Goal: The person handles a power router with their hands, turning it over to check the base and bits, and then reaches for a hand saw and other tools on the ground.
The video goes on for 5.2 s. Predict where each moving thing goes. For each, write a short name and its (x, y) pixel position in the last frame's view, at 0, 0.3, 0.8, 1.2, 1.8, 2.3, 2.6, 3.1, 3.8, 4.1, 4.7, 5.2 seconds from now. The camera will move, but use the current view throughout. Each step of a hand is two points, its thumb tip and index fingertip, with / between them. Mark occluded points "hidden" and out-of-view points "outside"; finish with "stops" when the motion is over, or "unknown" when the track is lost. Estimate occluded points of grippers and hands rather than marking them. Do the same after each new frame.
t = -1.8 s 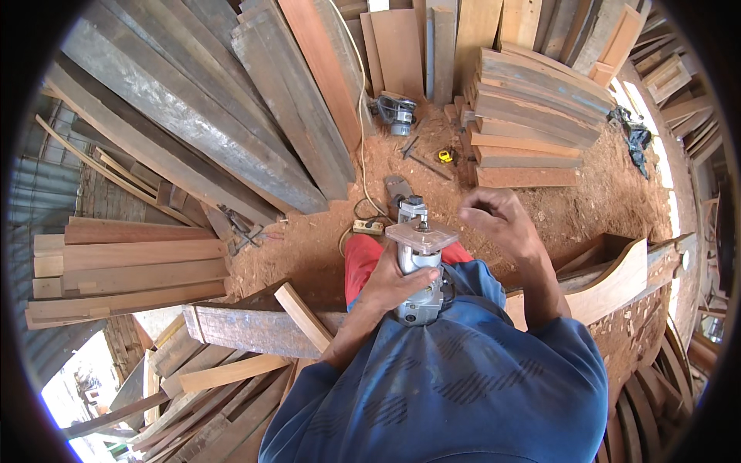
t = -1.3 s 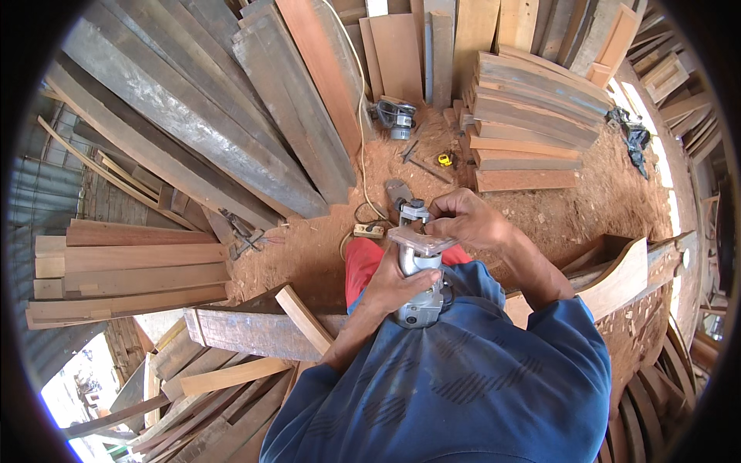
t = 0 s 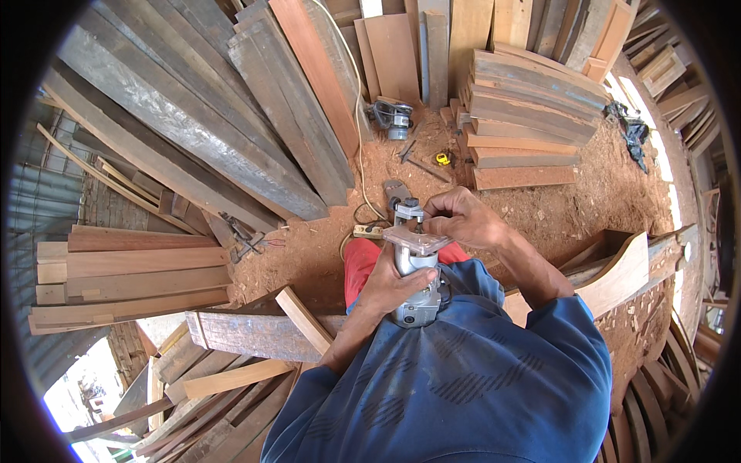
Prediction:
silver trim router with clear base: (416, 273) (415, 273) (415, 272) (414, 271) (413, 272) (412, 271) (407, 270) (406, 270) (408, 273) (409, 272) (401, 273) (399, 274)
left hand: (434, 273)/(416, 235) (434, 272)/(416, 235) (434, 271)/(416, 233) (432, 271)/(414, 235) (431, 272)/(415, 237) (429, 272)/(411, 236) (421, 272)/(406, 237) (423, 273)/(401, 238) (423, 277)/(405, 239) (425, 275)/(406, 236) (417, 274)/(394, 240) (412, 273)/(391, 240)
right hand: (426, 227)/(424, 230) (426, 228)/(424, 229) (426, 226)/(423, 228) (425, 225)/(423, 226) (422, 228)/(422, 229) (434, 210)/(431, 210) (446, 280)/(448, 273) (421, 326)/(417, 271) (415, 327)/(409, 285) (417, 325)/(407, 285) (415, 323)/(403, 291) (431, 274)/(424, 272)

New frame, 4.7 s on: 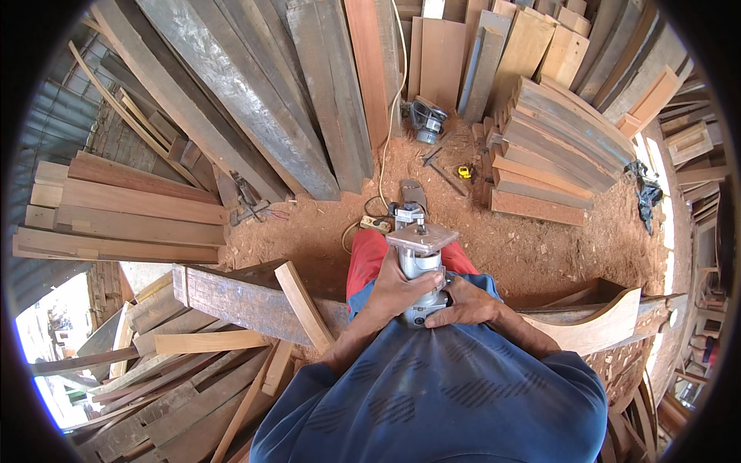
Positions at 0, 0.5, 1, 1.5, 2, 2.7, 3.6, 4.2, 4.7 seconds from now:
silver trim router with clear base: (421, 272) (419, 272) (421, 273) (423, 274) (419, 273) (420, 273) (411, 263) (361, 223) (353, 203)
left hand: (439, 277)/(421, 238) (433, 275)/(418, 237) (436, 277)/(418, 239) (440, 279)/(420, 240) (437, 277)/(417, 240) (437, 279)/(418, 240) (426, 260)/(411, 229) (352, 209)/(353, 189) (327, 179)/(344, 172)
right hand: (426, 324)/(417, 290) (452, 280)/(443, 276) (449, 287)/(448, 278) (460, 279)/(457, 274) (426, 327)/(425, 295) (426, 324)/(423, 304) (453, 301)/(459, 262) (412, 302)/(427, 241) (408, 236)/(394, 209)

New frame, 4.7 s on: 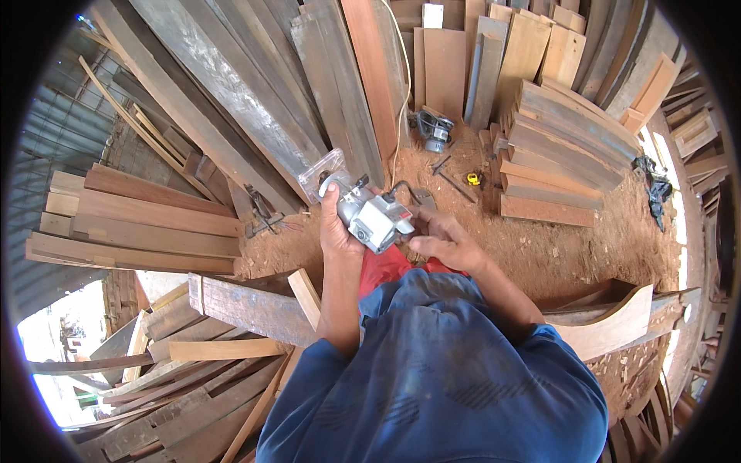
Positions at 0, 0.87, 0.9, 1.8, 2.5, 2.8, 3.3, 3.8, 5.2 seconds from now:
silver trim router with clear base: (358, 208) (333, 214) (333, 215) (329, 223) (342, 224) (349, 223) (353, 228) (325, 219) (360, 232)
left hand: (332, 186)/(349, 180) (305, 200)/(318, 193) (305, 201)/(318, 193) (305, 211)/(319, 199) (333, 213)/(334, 200) (340, 217)/(348, 202) (320, 219)/(349, 202) (277, 214)/(299, 190) (363, 230)/(348, 201)
right hand: (410, 238)/(397, 213) (355, 242)/(371, 204) (355, 242)/(368, 206) (364, 236)/(376, 207) (372, 268)/(384, 217) (375, 269)/(383, 225) (407, 262)/(398, 212) (359, 217)/(355, 180) (392, 279)/(388, 227)

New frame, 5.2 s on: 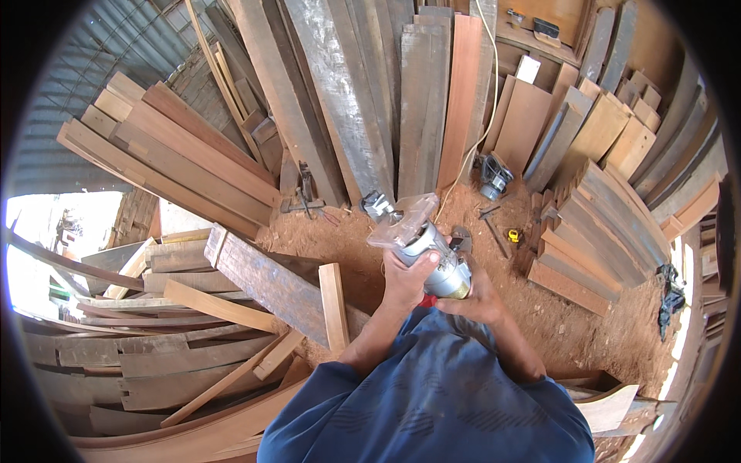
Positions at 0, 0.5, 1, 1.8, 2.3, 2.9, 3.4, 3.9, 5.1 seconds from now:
silver trim router with clear base: (425, 251) (426, 252) (410, 239) (393, 224) (401, 229) (410, 217) (438, 228) (469, 194) (454, 207)
left hand: (435, 251)/(425, 219) (437, 252)/(427, 223) (381, 213)/(407, 210) (353, 207)/(379, 195) (377, 211)/(397, 201) (366, 212)/(395, 191) (390, 202)/(436, 190) (427, 252)/(434, 232) (482, 199)/(474, 167)
right hand: (437, 304)/(445, 255) (435, 306)/(445, 261) (429, 289)/(457, 245) (442, 261)/(458, 212) (422, 267)/(444, 222) (428, 284)/(451, 225) (427, 252)/(444, 191) (463, 202)/(458, 180) (425, 236)/(437, 198)

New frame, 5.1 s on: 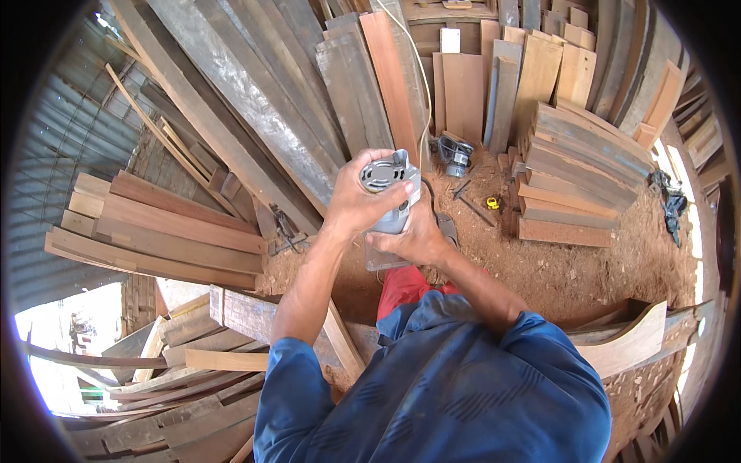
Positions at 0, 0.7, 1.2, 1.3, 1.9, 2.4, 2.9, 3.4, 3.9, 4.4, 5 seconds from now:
silver trim router with clear base: (390, 203) (405, 166) (384, 187) (387, 187) (398, 186) (406, 184) (402, 182) (413, 175) (388, 228) (397, 228) (382, 230)
left hand: (410, 186)/(397, 159) (426, 295)/(420, 288) (404, 217)/(395, 143) (405, 215)/(401, 146) (412, 214)/(427, 147) (417, 209)/(433, 147) (408, 212)/(429, 148) (406, 227)/(400, 128) (334, 236)/(395, 206) (367, 248)/(396, 208) (365, 245)/(388, 213)
right hand: (373, 238)/(374, 200) (375, 194)/(385, 170) (365, 236)/(371, 178) (368, 234)/(371, 183) (372, 230)/(379, 169) (375, 224)/(384, 167) (372, 223)/(380, 165) (381, 222)/(392, 166) (372, 241)/(369, 196) (393, 205)/(385, 188) (396, 234)/(385, 183)

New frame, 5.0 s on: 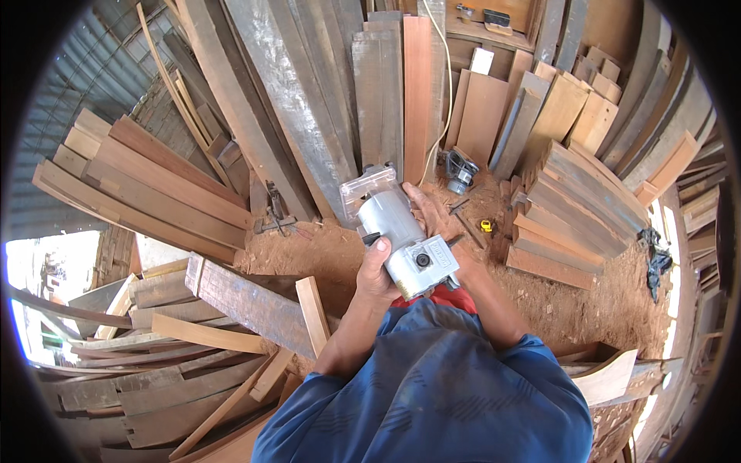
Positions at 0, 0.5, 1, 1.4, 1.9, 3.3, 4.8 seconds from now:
silver trim router with clear base: (398, 231) (403, 239) (430, 248) (422, 265) (427, 308) (425, 296) (425, 301)
left hand: (383, 243)/(407, 216) (430, 261)/(397, 222) (447, 271)/(421, 225) (427, 258)/(429, 233) (438, 300)/(433, 270) (439, 296)/(436, 266) (438, 304)/(437, 273)
right hand: (407, 238)/(410, 186) (450, 286)/(452, 234) (427, 300)/(434, 247) (433, 317)/(418, 283) (466, 263)/(460, 256) (430, 345)/(424, 326) (439, 347)/(434, 328)

